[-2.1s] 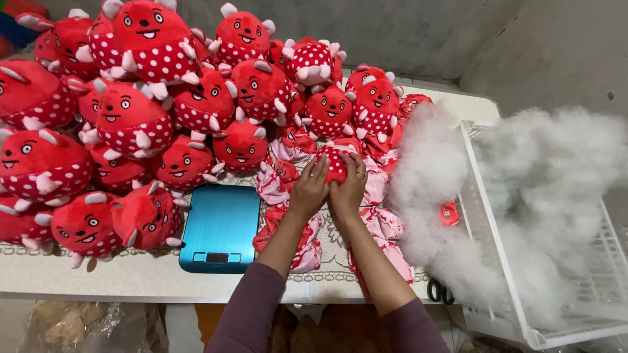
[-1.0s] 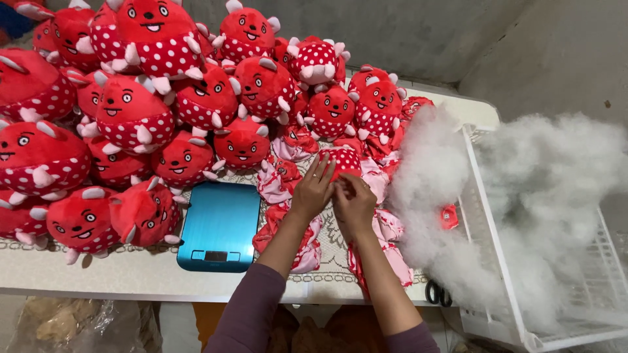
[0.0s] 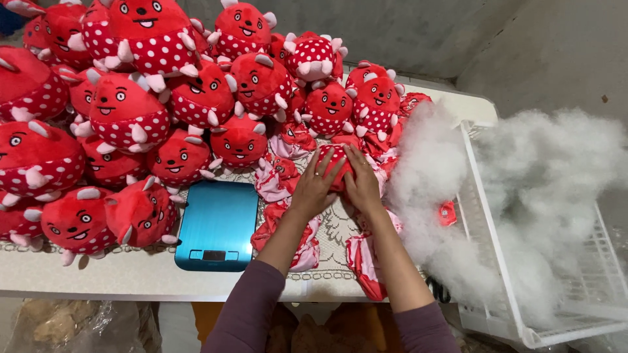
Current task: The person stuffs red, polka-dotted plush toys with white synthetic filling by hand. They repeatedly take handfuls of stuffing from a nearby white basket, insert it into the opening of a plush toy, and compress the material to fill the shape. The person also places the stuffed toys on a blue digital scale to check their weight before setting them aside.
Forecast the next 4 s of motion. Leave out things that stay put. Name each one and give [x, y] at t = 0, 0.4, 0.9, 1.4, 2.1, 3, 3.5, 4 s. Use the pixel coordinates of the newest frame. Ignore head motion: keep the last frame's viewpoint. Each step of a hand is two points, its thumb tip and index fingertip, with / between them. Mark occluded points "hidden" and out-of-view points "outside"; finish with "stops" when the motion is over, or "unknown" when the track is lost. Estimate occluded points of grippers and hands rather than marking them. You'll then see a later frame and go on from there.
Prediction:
left hand: [333, 191]/[344, 159] [316, 176]/[327, 163] [325, 182]/[341, 166] [345, 196]/[347, 174] [330, 183]/[340, 159] [323, 176]/[332, 166] [335, 178]/[344, 172] [329, 176]/[333, 173]
right hand: [348, 174]/[342, 146] [333, 188]/[340, 153] [342, 176]/[340, 169] [341, 176]/[346, 167] [345, 171]/[352, 172] [346, 176]/[343, 171] [338, 176]/[343, 175] [342, 172]/[343, 167]

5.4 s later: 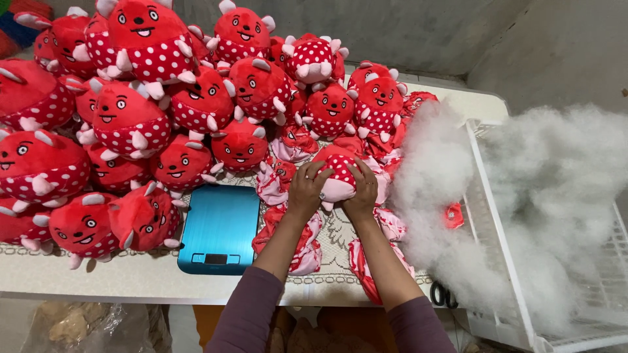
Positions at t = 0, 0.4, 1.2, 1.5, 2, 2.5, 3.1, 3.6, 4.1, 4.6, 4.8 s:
left hand: [318, 179]/[332, 171] [322, 182]/[335, 170] [327, 185]/[335, 173] [336, 194]/[343, 173] [341, 188]/[339, 172] [343, 195]/[337, 180] [333, 183]/[333, 177] [325, 181]/[332, 175] stops

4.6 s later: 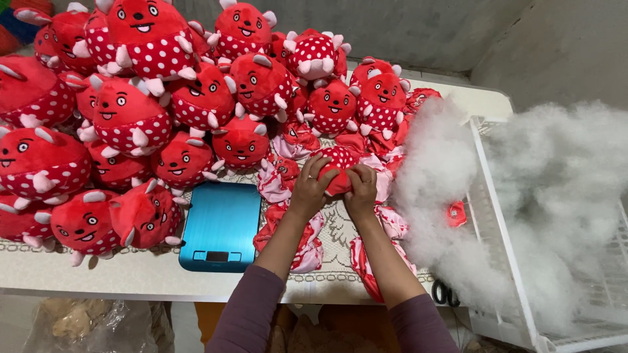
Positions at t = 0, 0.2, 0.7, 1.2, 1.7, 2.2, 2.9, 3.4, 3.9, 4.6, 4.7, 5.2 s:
left hand: [331, 179]/[338, 172] [330, 178]/[335, 173] [334, 177]/[334, 159] [330, 177]/[332, 155] [326, 178]/[335, 153] [318, 176]/[331, 151] [338, 186]/[345, 163] [331, 177]/[333, 162] [326, 182]/[331, 164] [330, 185]/[336, 177] [336, 194]/[341, 176] [333, 185]/[335, 174]
right hand: [347, 177]/[346, 172] [343, 175]/[352, 169] [344, 178]/[344, 174] [338, 178]/[340, 173] [342, 171]/[340, 141] [341, 165]/[329, 136] [342, 177]/[339, 173] [338, 173]/[347, 169] [340, 175]/[350, 165] [343, 174]/[348, 168] [345, 174]/[349, 170] [344, 174]/[351, 163]

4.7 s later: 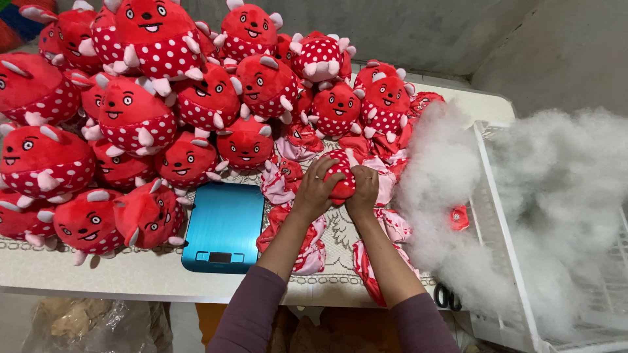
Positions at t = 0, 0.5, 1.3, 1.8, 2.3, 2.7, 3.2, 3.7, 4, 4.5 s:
left hand: [338, 194]/[343, 176] [335, 185]/[337, 174] [341, 190]/[345, 163] [325, 182]/[340, 163] [324, 182]/[335, 167] [331, 182]/[339, 168] [332, 182]/[346, 171] [326, 180]/[340, 172] [322, 179]/[335, 174] [334, 187]/[338, 173]

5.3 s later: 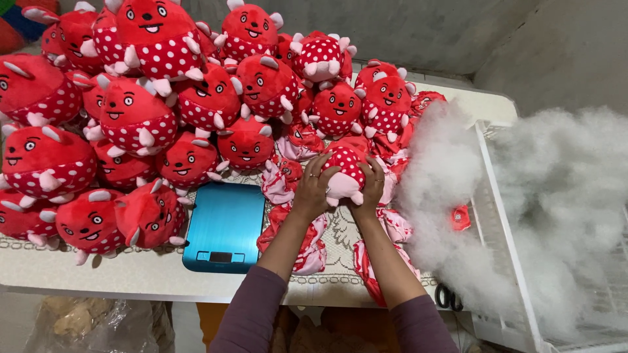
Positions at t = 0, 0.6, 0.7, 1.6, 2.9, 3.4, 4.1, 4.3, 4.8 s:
left hand: [332, 188]/[338, 167] [336, 188]/[337, 170] [341, 197]/[343, 167] [344, 191]/[344, 170] [343, 185]/[341, 167] [338, 183]/[339, 168] [339, 182]/[344, 170] [338, 180]/[345, 167] [333, 183]/[345, 162]
right hand: [345, 175]/[358, 163] [351, 170]/[359, 163] [353, 171]/[357, 169] [345, 174]/[363, 159] [353, 168]/[371, 162] [344, 173]/[359, 166] [349, 169]/[356, 162] [350, 173]/[352, 171] [349, 174]/[347, 167]

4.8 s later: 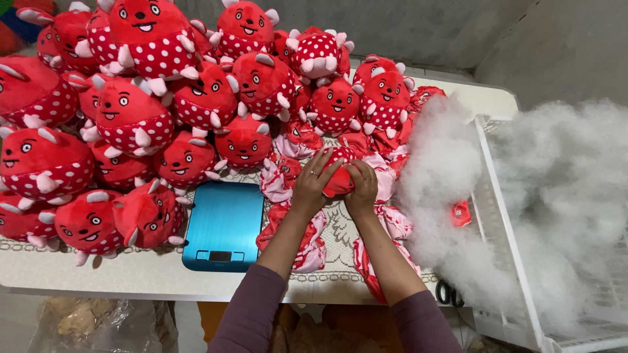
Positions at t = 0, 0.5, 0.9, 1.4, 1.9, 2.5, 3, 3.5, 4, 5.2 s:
red polka-dotted plush toy: [338, 172] [340, 167] [337, 168] [337, 168] [345, 162] [336, 153] [333, 154] [270, 158] [164, 175] [172, 159]
left hand: [332, 180]/[343, 160] [329, 176]/[335, 156] [322, 176]/[329, 151] [322, 177]/[331, 153] [348, 191]/[343, 155] [336, 169]/[309, 143] [316, 160]/[312, 137] [250, 159]/[249, 132] [144, 193]/[125, 162] [146, 174]/[127, 145]
right hand: [347, 171]/[345, 164] [344, 170]/[352, 163] [340, 171]/[345, 154] [337, 173]/[343, 157] [361, 158]/[373, 139] [342, 158]/[373, 140] [345, 160]/[379, 140] [288, 174]/[309, 136] [208, 238]/[205, 219] [207, 152]/[204, 119]

